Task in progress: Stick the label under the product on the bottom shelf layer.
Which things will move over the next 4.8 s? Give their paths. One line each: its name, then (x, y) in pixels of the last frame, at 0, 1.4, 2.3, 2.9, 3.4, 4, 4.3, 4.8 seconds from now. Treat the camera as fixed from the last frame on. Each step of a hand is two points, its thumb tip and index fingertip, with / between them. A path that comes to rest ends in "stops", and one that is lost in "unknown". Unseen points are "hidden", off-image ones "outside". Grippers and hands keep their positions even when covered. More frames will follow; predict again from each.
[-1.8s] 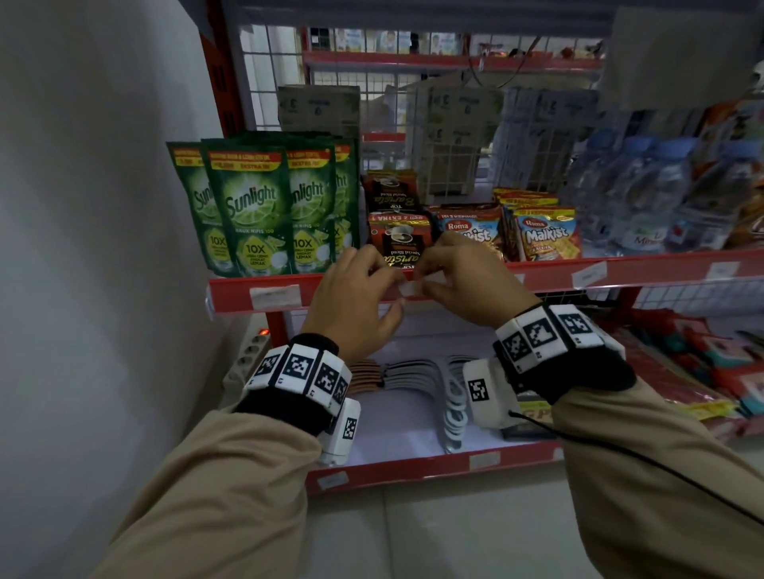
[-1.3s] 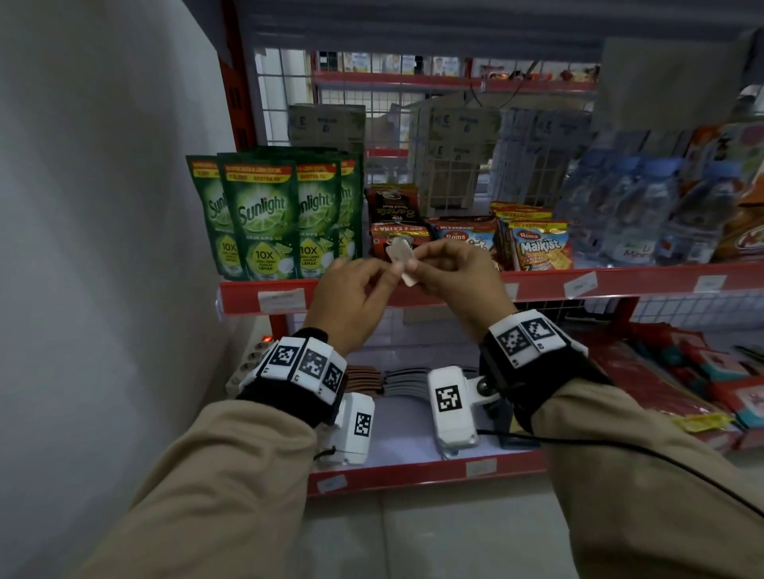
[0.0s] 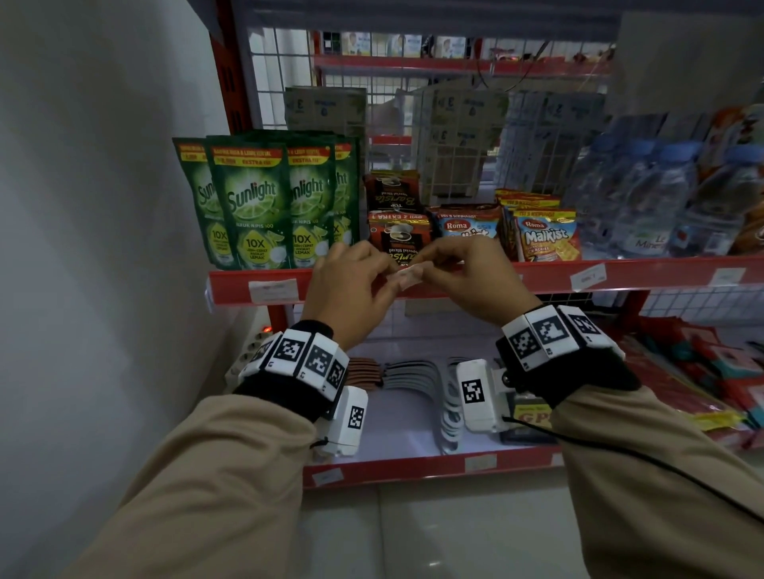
white paper price label: (409, 276) (419, 288) (419, 295) (449, 292) stops
left hand: (407, 277)/(395, 277) (401, 279)/(391, 276) (398, 279)/(392, 273) (432, 293)/(425, 267) (479, 297)/(473, 270) (475, 291)/(474, 273) stops
right hand: (416, 268)/(413, 264) (429, 283)/(425, 276) (433, 286)/(428, 280) (500, 285)/(501, 269) (504, 290)/(496, 270) (500, 285)/(495, 272) stops

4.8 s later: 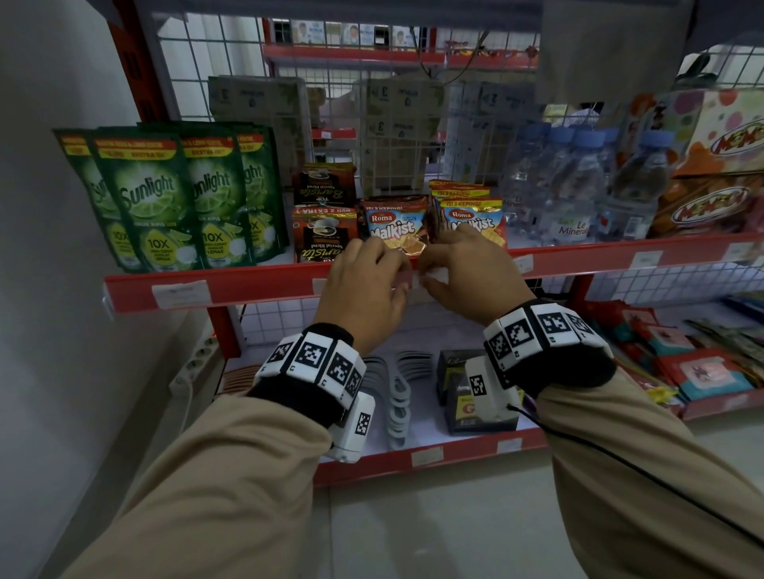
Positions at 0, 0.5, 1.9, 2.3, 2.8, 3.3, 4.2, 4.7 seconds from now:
white paper price label: (426, 277) (431, 246) (422, 275) (420, 279) (420, 278) (420, 277) hidden hidden
left hand: (403, 283)/(400, 265) (407, 267)/(401, 250) (404, 268)/(401, 263) (404, 264)/(397, 264) (399, 267)/(397, 262) (376, 333)/(381, 303) (232, 524)/(200, 477) (232, 523)/(221, 489)
right hand: (422, 277)/(420, 267) (434, 247)/(437, 235) (440, 271)/(436, 265) (440, 270)/(435, 267) (451, 269)/(439, 263) (422, 314)/(414, 298) (278, 488)/(266, 472) (282, 495)/(268, 479)

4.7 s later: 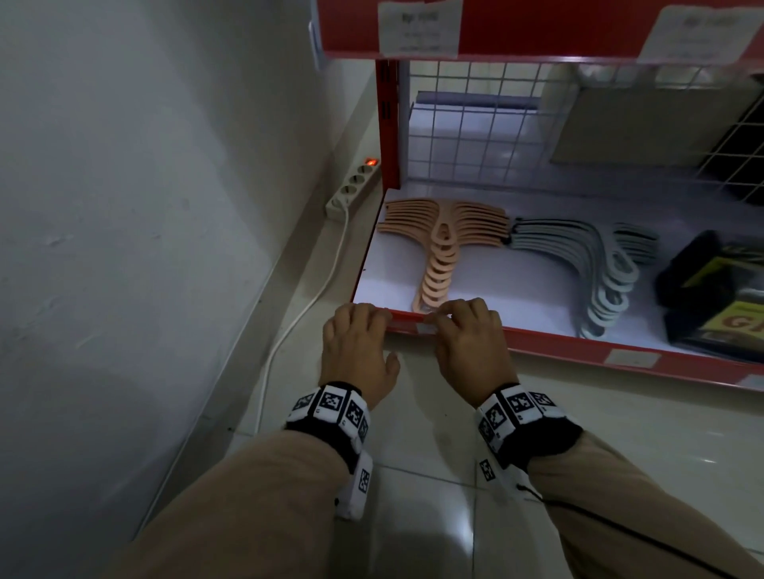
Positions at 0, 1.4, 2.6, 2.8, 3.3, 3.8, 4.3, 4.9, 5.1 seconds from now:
white paper price label: (425, 327) (458, 294) (435, 312) (429, 324) (426, 327) stops
left hand: (396, 352)/(387, 317) (423, 323)/(418, 314) (416, 336)/(414, 315) (410, 336)/(410, 307) (402, 336)/(409, 317) (401, 335)/(408, 318) (392, 341)/(407, 317) (455, 351)/(473, 318) (526, 364)/(548, 330)
right hand: (448, 343)/(435, 323) (457, 312)/(463, 298) (453, 312)/(449, 307) (450, 322)/(445, 319) (445, 332)/(444, 324) (449, 332)/(449, 328) (455, 338)/(450, 331) (553, 363)/(541, 345) (605, 375)/(597, 353)

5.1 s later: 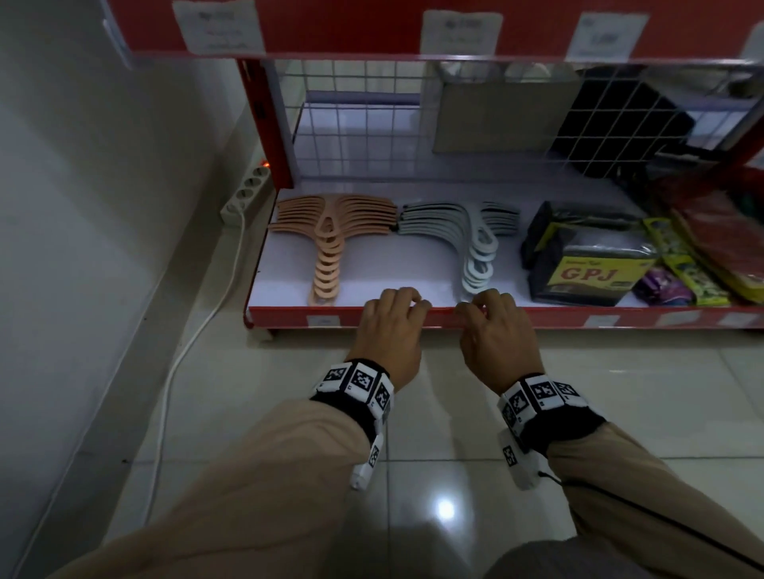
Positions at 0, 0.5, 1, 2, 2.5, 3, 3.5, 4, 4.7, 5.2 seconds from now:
white paper price label: (500, 319) (500, 319) (500, 319) (512, 301) (493, 312) (483, 305) (474, 313) (474, 322) stops
left hand: (413, 338)/(430, 303) (469, 338)/(478, 316) (475, 354)/(487, 319) (490, 321)/(479, 308) (475, 314)/(471, 310) (455, 334)/(461, 316) stops
right hand: (481, 336)/(473, 318) (521, 338)/(508, 317) (522, 334)/(508, 315) (522, 304)/(526, 293) (508, 313)/(505, 301) (511, 307)/(503, 303) (498, 310)/(490, 307) (503, 328)/(498, 323) (507, 327)/(500, 320) (509, 330)/(501, 321)

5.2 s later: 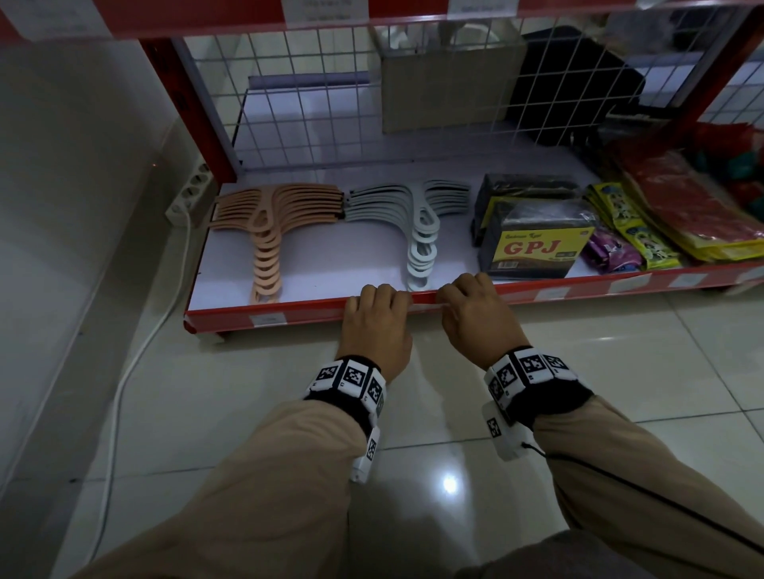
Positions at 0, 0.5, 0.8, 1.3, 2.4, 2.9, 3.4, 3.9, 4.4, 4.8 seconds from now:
left hand: (401, 327)/(404, 302) (394, 331)/(403, 299) (394, 335)/(402, 299) (422, 299)/(425, 272) outside outside (665, 9)/outside (659, 11)/outside (660, 21)/outside (645, 31)/outside
right hand: (456, 312)/(448, 303) (468, 318)/(459, 299) (472, 325)/(463, 304) (488, 285)/(483, 261) (603, 3)/outside outside outside outside outside outside

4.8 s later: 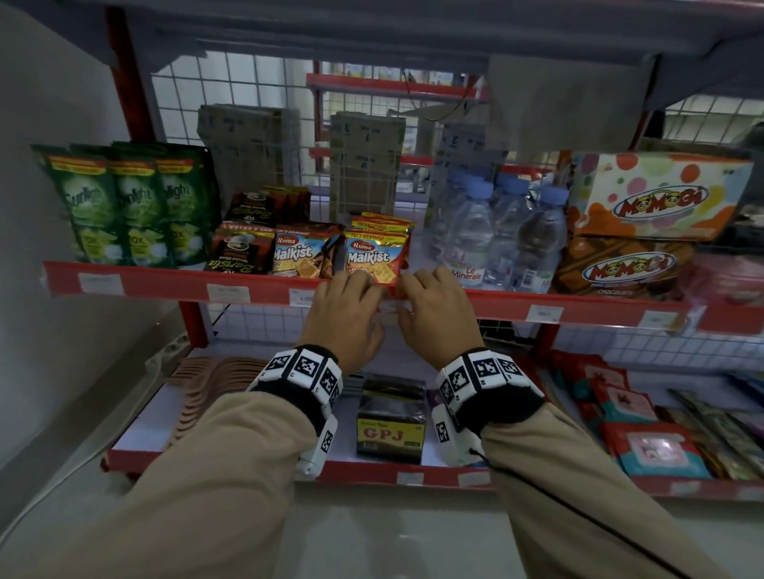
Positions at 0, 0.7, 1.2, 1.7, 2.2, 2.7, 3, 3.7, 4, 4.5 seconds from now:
white paper price label: (392, 304) (395, 265) (388, 281) (388, 286) (379, 274) (375, 291) (376, 296) (371, 304) stops
left hand: (377, 327)/(375, 298) (381, 274)/(376, 277) (375, 284)/(373, 292) (379, 285)/(376, 285) (346, 284)/(352, 275) (349, 294)/(354, 286) (349, 295)/(359, 286) (350, 294)/(355, 291) (350, 294)/(355, 287) (359, 327)/(354, 290)
right hand: (405, 305)/(403, 290) (384, 280)/(397, 265) (389, 274)/(392, 273) (397, 273)/(396, 270) (393, 271)/(390, 269) (393, 287)/(387, 283) (395, 291)/(386, 287) (390, 297)/(386, 294) (392, 299)/(388, 290) (408, 320)/(404, 308)

